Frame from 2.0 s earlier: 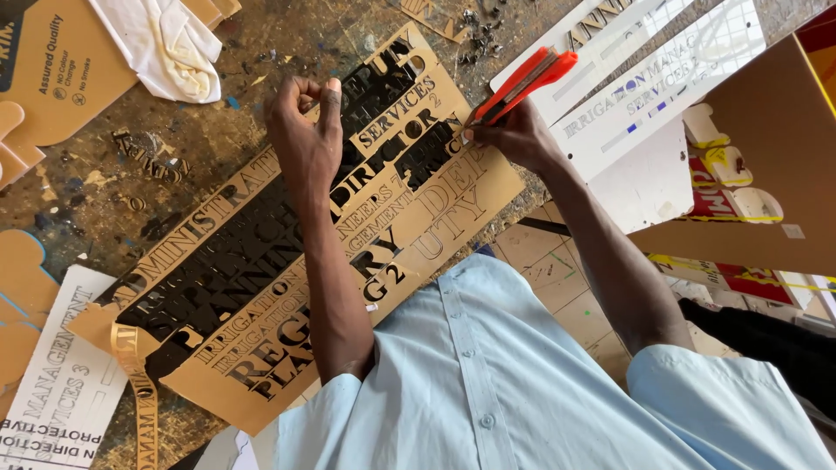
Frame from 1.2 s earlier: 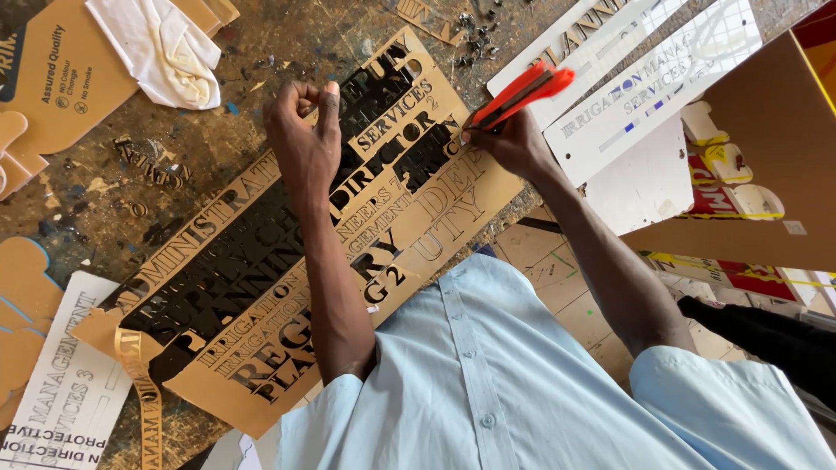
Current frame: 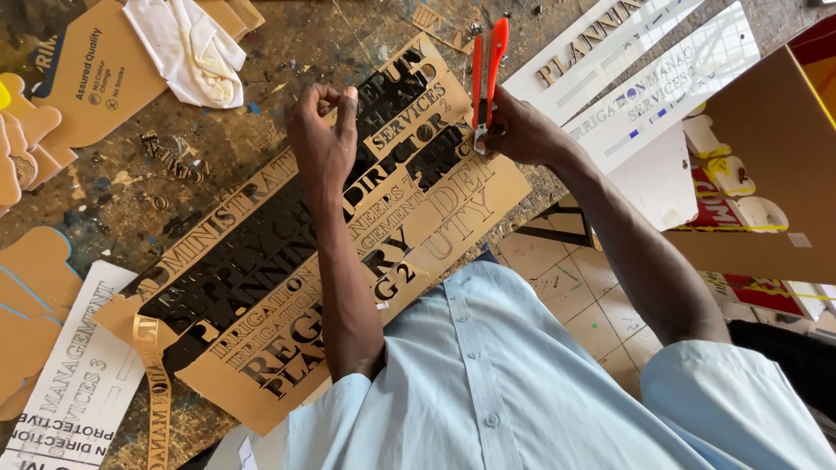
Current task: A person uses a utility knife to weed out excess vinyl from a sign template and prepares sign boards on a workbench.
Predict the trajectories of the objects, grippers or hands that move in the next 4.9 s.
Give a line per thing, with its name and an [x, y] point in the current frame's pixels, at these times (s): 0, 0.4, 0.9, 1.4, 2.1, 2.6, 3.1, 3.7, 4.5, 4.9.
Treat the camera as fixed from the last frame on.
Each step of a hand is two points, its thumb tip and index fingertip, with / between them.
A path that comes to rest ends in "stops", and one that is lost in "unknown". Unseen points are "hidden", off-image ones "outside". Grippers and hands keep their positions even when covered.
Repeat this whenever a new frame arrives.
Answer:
orange utility knife: [487, 81] [478, 77] [466, 77] [470, 77] [458, 76] [538, 90] [545, 129] [545, 142] [545, 151] [524, 174]
right hand: [479, 138]/[478, 114] [477, 133]/[480, 119] [474, 129]/[477, 118] [477, 129]/[480, 120] [476, 126]/[472, 117] [477, 133]/[494, 128] [477, 130]/[490, 124] [478, 141]/[490, 135] [485, 140]/[498, 138] [478, 142]/[485, 150]

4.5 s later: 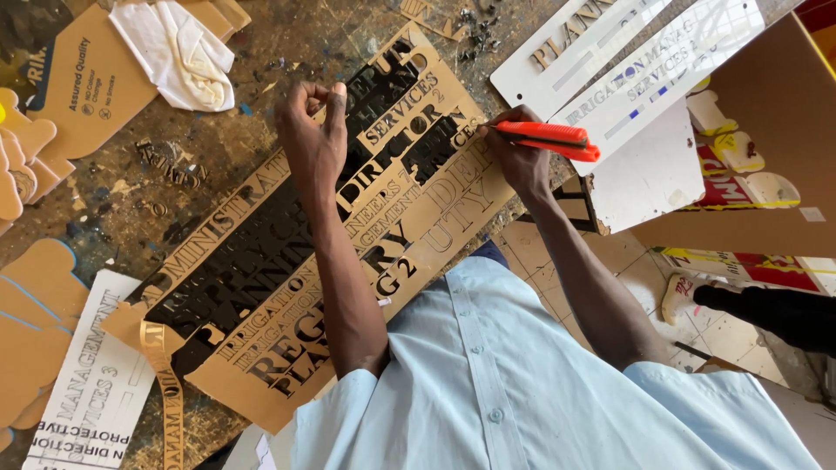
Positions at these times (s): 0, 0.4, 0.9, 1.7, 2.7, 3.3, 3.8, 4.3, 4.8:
orange utility knife: [542, 137] [521, 162] [536, 116] [533, 119] [531, 126] [534, 126] [513, 163] [549, 131] [535, 70]
right hand: [480, 129]/[493, 126] [473, 131]/[481, 139] [467, 123]/[480, 119] [490, 139]/[485, 117] [487, 146]/[482, 123] [479, 134]/[493, 116] [472, 147]/[472, 136] [498, 124]/[514, 111] [486, 116]/[506, 89]

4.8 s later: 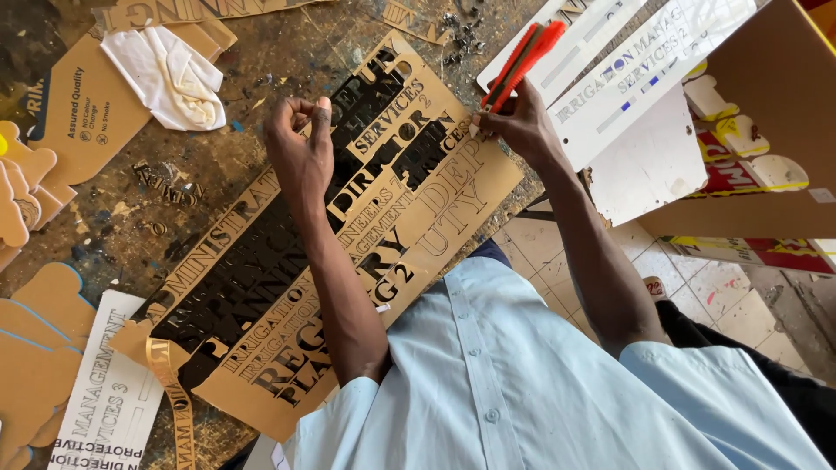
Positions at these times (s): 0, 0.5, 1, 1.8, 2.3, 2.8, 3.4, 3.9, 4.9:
orange utility knife: [520, 68] [516, 69] [514, 68] [495, 55] [522, 60] [523, 78] [530, 93] [525, 105] [536, 106]
right hand: [473, 117]/[493, 88] [470, 117]/[493, 90] [469, 117]/[493, 85] [465, 116]/[482, 88] [478, 111]/[498, 79] [472, 112]/[487, 92] [478, 115]/[490, 98] [477, 121]/[488, 107] [490, 123]/[501, 116]

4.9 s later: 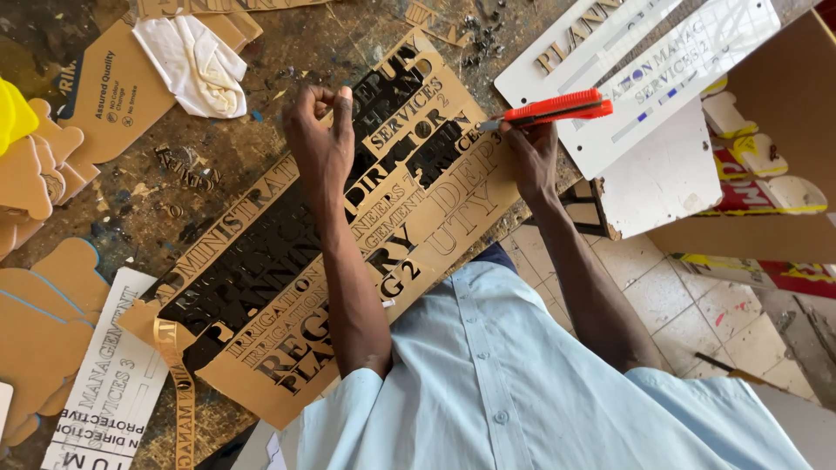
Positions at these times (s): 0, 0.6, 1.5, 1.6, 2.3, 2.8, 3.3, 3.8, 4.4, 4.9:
orange utility knife: [551, 111] [556, 109] [521, 86] [523, 82] [518, 106] [500, 113] stops
brown and black lettered template sheet: [334, 225] [334, 225] [334, 225] [334, 225] [334, 225] [334, 225] [351, 247] [337, 231] [202, 45] outside
left hand: [344, 90]/[336, 109] [362, 96]/[352, 106] [525, 205]/[495, 146] [530, 204]/[511, 140] [513, 207]/[527, 196] [521, 202]/[534, 192] [579, 257]/[583, 251] [501, 223]/[469, 219] [377, 159]/[348, 140] [310, 93]/[288, 72]
right hand: [505, 127]/[516, 120] [517, 119]/[531, 114] [510, 116]/[506, 101] [516, 112]/[511, 101] [544, 148]/[517, 135] [530, 155]/[513, 139] [524, 180]/[517, 186] [554, 185]/[535, 181] [406, 115]/[392, 111] [340, 58]/[333, 53]

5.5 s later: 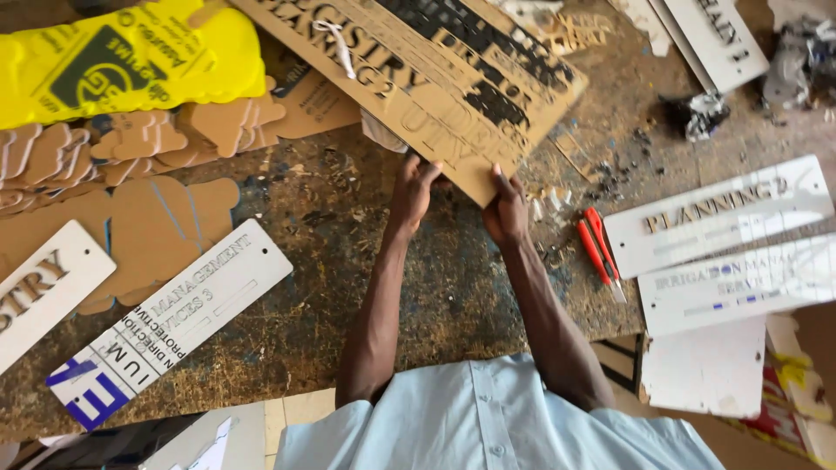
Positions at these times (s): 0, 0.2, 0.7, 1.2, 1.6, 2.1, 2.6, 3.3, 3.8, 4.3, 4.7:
brown and black lettered template sheet: [415, 55] [415, 52] [396, 52] [399, 56] [388, 65] stops
left hand: [440, 162]/[434, 146] [435, 164]/[431, 149] [403, 167]/[384, 153] [412, 193]/[396, 171] [435, 219]/[425, 203] [507, 275]/[502, 243] [513, 264]/[514, 246] [535, 263]/[539, 232] [533, 258]/[545, 242] [533, 261]/[539, 257] [534, 261]/[541, 254]
right hand: [496, 166]/[493, 156] [493, 178]/[489, 168] [460, 190]/[454, 185] [464, 226]/[455, 207] [578, 236]/[567, 222] [566, 273]/[585, 236] [549, 270]/[560, 253] [542, 286]/[555, 246] [537, 274]/[548, 253] [547, 273]/[549, 262] [549, 271]/[548, 258]

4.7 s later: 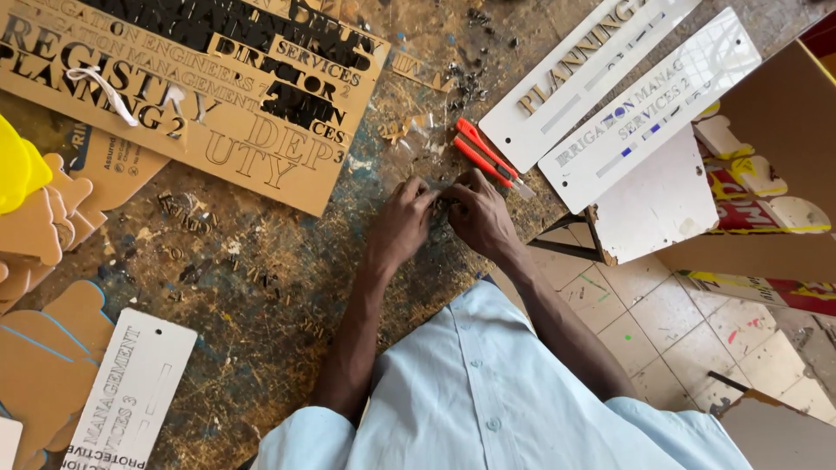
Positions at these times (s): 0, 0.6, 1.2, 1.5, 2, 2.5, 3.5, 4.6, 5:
bunch of small cut-out letters: [441, 197] [444, 199] [473, 197] [444, 205] [446, 223] [453, 228] [591, 204] [707, 36] outside
white PLANNING 2 sign board: [588, 68] [588, 68] [588, 68] [588, 68] [588, 68] [588, 68] [588, 68] outside outside
left hand: [431, 209]/[436, 198] [433, 203]/[434, 189] [429, 223]/[416, 203] [422, 218]/[416, 209] [462, 227]/[464, 215] [447, 227]/[444, 205] [593, 166]/[591, 161] [588, 47]/[612, 32] [643, 17]/[643, 18]
right hand: [451, 211]/[444, 199] [462, 205]/[453, 187] [460, 190]/[458, 190] [437, 208]/[436, 197] [452, 206]/[440, 208] [455, 196]/[437, 201] [599, 173]/[580, 175] [743, 8]/[713, 0] outside

